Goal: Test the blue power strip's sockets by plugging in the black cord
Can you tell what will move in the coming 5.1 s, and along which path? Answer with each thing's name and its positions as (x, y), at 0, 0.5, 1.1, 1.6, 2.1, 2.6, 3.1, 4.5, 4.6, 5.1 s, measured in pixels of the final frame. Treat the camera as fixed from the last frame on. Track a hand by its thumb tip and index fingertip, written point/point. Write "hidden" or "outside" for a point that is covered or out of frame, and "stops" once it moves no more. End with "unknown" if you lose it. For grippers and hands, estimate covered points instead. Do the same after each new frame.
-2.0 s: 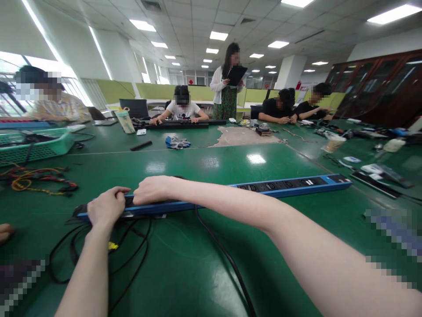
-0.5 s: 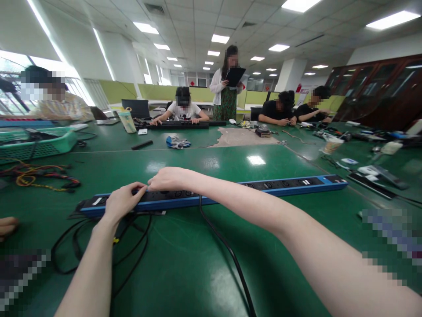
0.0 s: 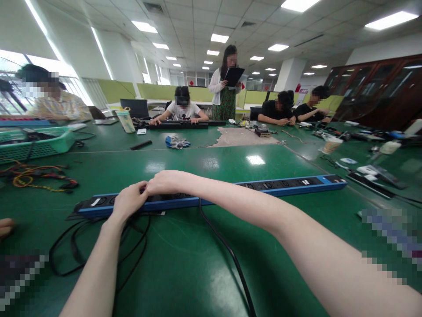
black power cord with plug: (225, 245) (226, 245) (225, 244) (225, 245) (224, 245) (225, 244) (223, 242) (210, 243) (209, 243) (206, 245)
right hand: (157, 191)/(155, 195) (156, 192)/(156, 197) (153, 192)/(156, 198) (153, 191)/(157, 197) (152, 193)/(156, 198) (161, 189)/(160, 193) (149, 191)/(146, 198) (202, 181)/(205, 181) (201, 181)/(205, 182) (201, 183)/(202, 183)

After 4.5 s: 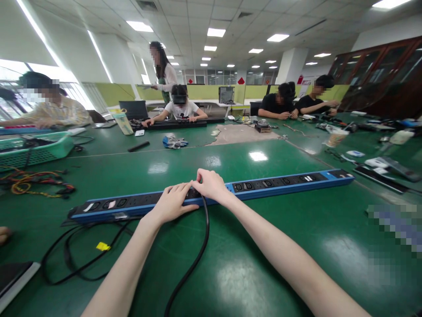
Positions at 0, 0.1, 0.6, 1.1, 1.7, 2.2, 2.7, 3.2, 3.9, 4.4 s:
black power cord with plug: (204, 247) (203, 248) (200, 250) (192, 249) (194, 251) (192, 251) (192, 250) (193, 249) (192, 248) (193, 241)
right hand: (195, 182)/(199, 182) (194, 182)/(198, 183) (193, 184)/(195, 184) (190, 187)/(191, 187) (190, 186)/(192, 187) (191, 188)/(195, 190) (189, 186)/(195, 188) (189, 187)/(196, 189) (189, 188)/(196, 188) (189, 178)/(198, 180)

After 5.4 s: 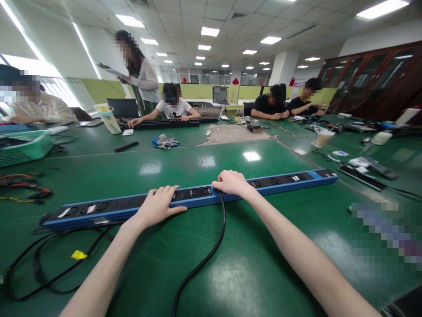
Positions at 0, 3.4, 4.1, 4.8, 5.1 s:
black power cord with plug: (219, 243) (221, 245) (220, 247) (258, 225) (262, 228)
left hand: (185, 206)/(180, 187) (204, 201)/(204, 185) stops
right hand: (215, 183)/(222, 188) (214, 185)/(220, 186) (213, 185)/(219, 187) (255, 163)/(264, 172) (255, 169)/(264, 177)

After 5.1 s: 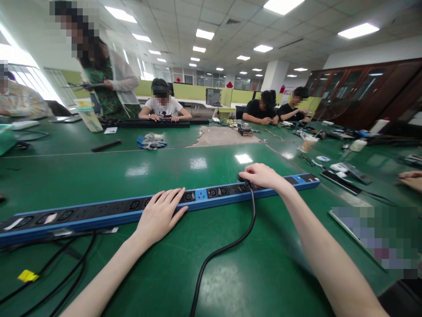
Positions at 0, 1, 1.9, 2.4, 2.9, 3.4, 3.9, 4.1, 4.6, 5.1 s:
black power cord with plug: (245, 236) (236, 249) (236, 246) (236, 249) (236, 246) (239, 240) (284, 230) (280, 231) (267, 212) (222, 216)
left hand: (186, 208)/(188, 189) (187, 208)/(188, 189) (186, 208)/(188, 189) (186, 208)/(188, 189) (187, 208)/(188, 189) (186, 207)/(187, 188) (197, 209)/(198, 188) (226, 206)/(229, 188) (282, 211)/(278, 203) (245, 178)/(248, 183)
right hand: (240, 174)/(249, 182) (233, 186)/(239, 188) (233, 186)/(238, 191) (232, 185)/(238, 190) (233, 185)/(240, 191) (235, 177)/(242, 186) (278, 166)/(287, 176) (274, 167)/(281, 176) (262, 163)/(268, 171) (261, 184)/(254, 178)

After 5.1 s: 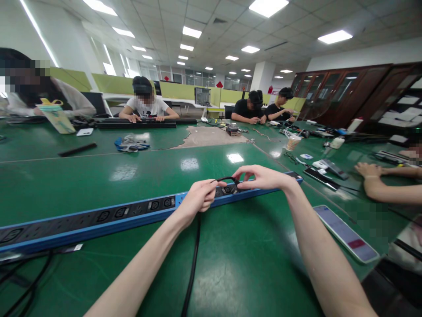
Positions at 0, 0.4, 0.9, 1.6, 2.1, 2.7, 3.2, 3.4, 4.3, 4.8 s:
black power cord with plug: (198, 225) (210, 219) (218, 218) stops
left hand: (222, 182)/(228, 186) (201, 178)/(207, 180) (201, 191)/(198, 197) stops
right hand: (240, 187)/(235, 180) (237, 176)/(243, 176) (235, 176)/(238, 176) (235, 178)/(239, 180) (233, 180)/(235, 179) (233, 180)/(238, 182) (233, 181)/(239, 183) (233, 180)/(239, 182) (233, 180)/(239, 183) (236, 177)/(241, 182)

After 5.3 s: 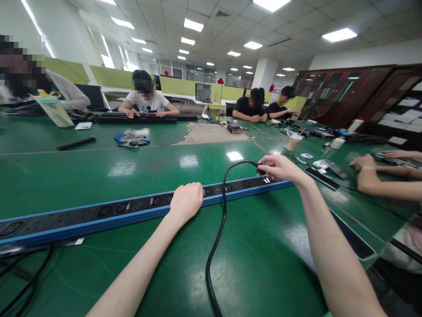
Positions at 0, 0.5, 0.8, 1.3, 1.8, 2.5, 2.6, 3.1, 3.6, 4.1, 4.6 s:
black power cord with plug: (225, 208) (228, 212) (224, 221) (255, 230) (258, 232) (252, 235) (253, 234) (254, 234) stops
right hand: (258, 169)/(258, 169) (261, 167)/(268, 173) (264, 173)/(270, 172) (262, 181)/(261, 178) (260, 180)/(261, 176) (258, 181)/(259, 178) stops

